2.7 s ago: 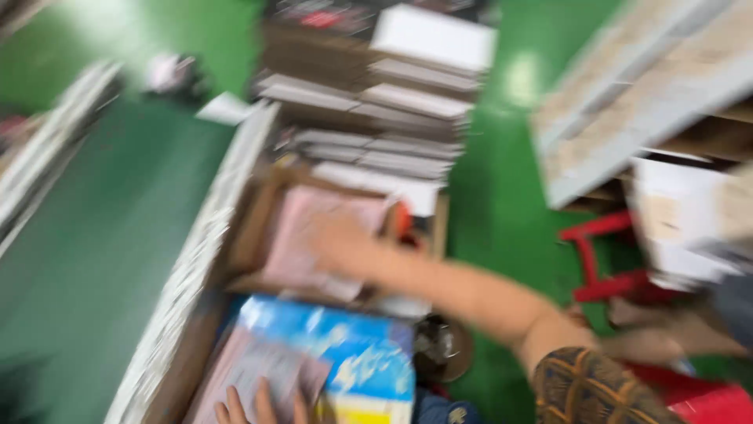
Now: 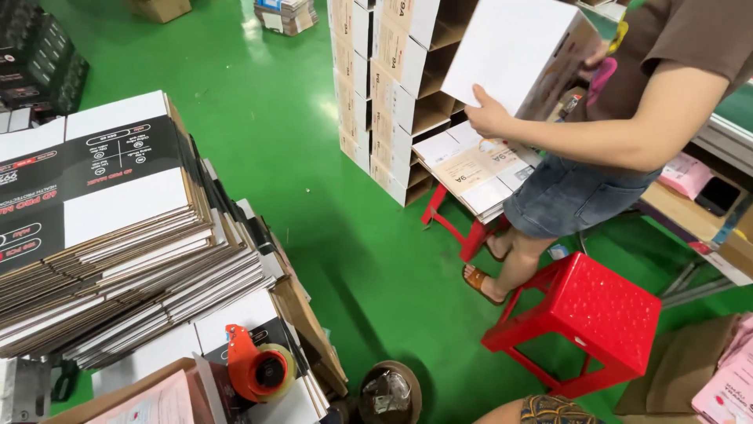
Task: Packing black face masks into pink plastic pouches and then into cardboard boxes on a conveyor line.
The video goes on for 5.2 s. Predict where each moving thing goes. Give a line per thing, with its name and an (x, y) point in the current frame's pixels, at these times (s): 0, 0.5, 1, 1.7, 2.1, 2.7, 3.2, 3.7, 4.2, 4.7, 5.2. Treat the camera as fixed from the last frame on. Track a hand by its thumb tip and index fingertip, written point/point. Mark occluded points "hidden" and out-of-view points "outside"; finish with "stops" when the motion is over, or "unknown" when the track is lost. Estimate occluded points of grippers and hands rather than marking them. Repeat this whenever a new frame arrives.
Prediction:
black printed box of pouches: (147, 403) (147, 403) (147, 403) outside outside outside outside outside outside outside outside
filled pink pouch: (147, 405) (147, 405) (147, 405) (147, 405) outside outside outside hidden hidden hidden hidden

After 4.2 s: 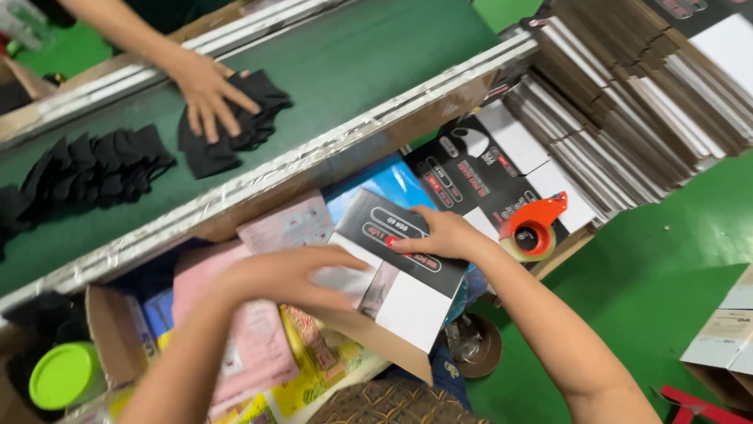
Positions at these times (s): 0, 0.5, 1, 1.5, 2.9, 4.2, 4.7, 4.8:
black printed box of pouches: (386, 277) (379, 260) (378, 283) (379, 282) (381, 270) outside stops
orange tape dispenser: (531, 230) (531, 230) (519, 219) (418, 264) (466, 316) (501, 228) (517, 209) (517, 209)
black and white folding carton: (712, 26) (712, 26) (712, 26) (712, 26) (712, 26) (712, 26) outside (732, 41)
left hand: (345, 311)/(366, 270) (350, 230)/(333, 200) (350, 243)/(329, 215) (332, 220)/(321, 195) (355, 214)/(341, 239) (625, 166)/(640, 157) (432, 254)/(441, 248) (454, 239)/(463, 232)
right hand: (398, 250)/(413, 211) (417, 238)/(411, 224) (511, 223)/(514, 226) (447, 284)/(444, 278) (496, 333)/(493, 339) (521, 219)/(528, 213) (707, 125)/(718, 98) (667, 148)/(681, 121)

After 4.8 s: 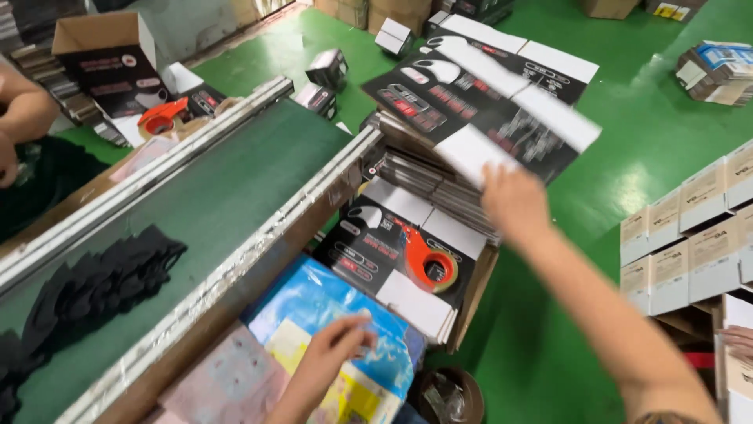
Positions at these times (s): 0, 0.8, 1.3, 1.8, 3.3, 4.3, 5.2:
black and white folding carton: (482, 112) outside outside outside outside outside outside
left hand: (358, 334)/(368, 320) (198, 423)/(145, 410) (153, 381)/(98, 348) outside outside outside outside
right hand: (492, 190)/(490, 168) outside/(402, 403) outside/(395, 419) (434, 407)/(391, 386) outside (308, 421)/(313, 350) (410, 284)/(429, 286)

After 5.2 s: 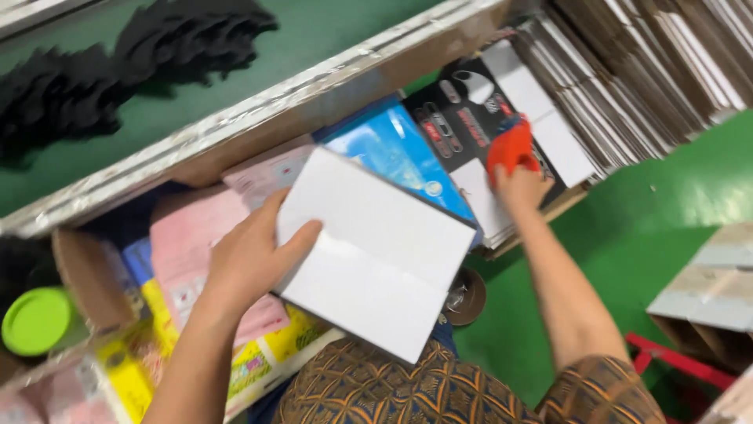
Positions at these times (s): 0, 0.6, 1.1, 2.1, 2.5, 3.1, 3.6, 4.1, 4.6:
orange tape dispenser: (513, 155) (416, 225) (500, 221) (417, 242) (526, 336) (512, 314) (551, 226) (534, 149) (527, 161)
black and white folding carton: (374, 253) (338, 255) (303, 257) (365, 233) (368, 234) (371, 258) (522, 108) (491, 56) (479, 115)
left hand: (313, 229)/(288, 194) (275, 202)/(259, 167) (285, 186)/(315, 209) (307, 171)/(309, 187) (307, 175)/(305, 201) (296, 234)/(288, 209) (435, 60)/(432, 60) (433, 68)/(442, 33) (423, 189)/(423, 154)
right hand: (498, 166)/(513, 177) (476, 247)/(460, 240) (588, 247)/(556, 240) (469, 248)/(457, 264) (556, 349)/(549, 345) (532, 323)/(538, 325) (550, 216)/(544, 229) (508, 164)/(514, 167) (565, 153)/(557, 149)

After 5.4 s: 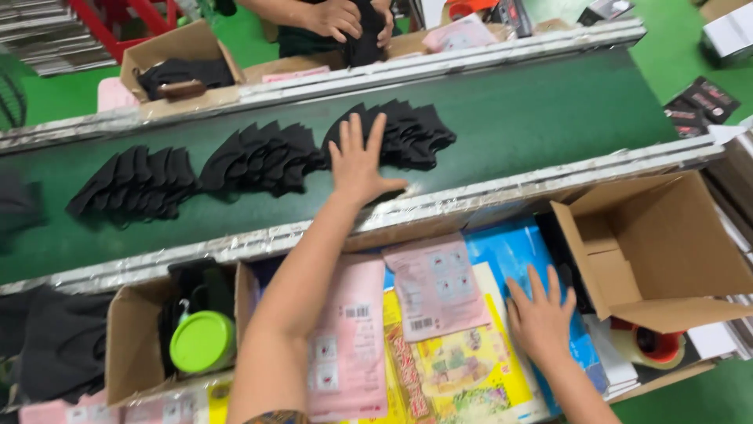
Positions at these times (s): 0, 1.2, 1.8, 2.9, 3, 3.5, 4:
bunch of black face masks: (394, 135) outside (471, 416) outside outside outside (471, 414)
left hand: (403, 184)/(380, 113) outside/(427, 372) outside/(441, 388) outside outside outside outside
right hand: (496, 306)/(500, 281) outside/(486, 421) outside/(494, 390) (537, 406)/(527, 379) (508, 411)/(502, 389) outside outside/(452, 408)

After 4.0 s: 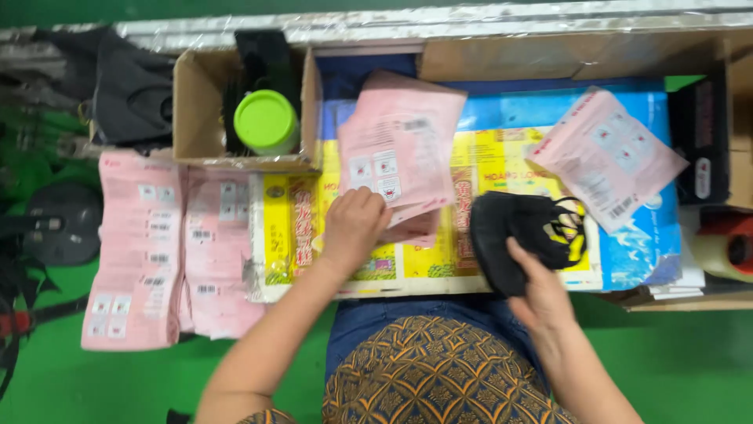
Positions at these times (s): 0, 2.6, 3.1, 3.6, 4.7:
second bunch of black face masks: hidden outside outside outside (489, 237)
pink plastic pouch: (398, 151) (525, 221) (603, 132) (588, 143) (604, 156)
right hand: (513, 242)/(509, 225) (550, 242)/(610, 198) (547, 190)/(563, 154) (517, 214)/(536, 182) (482, 267)/(517, 217)

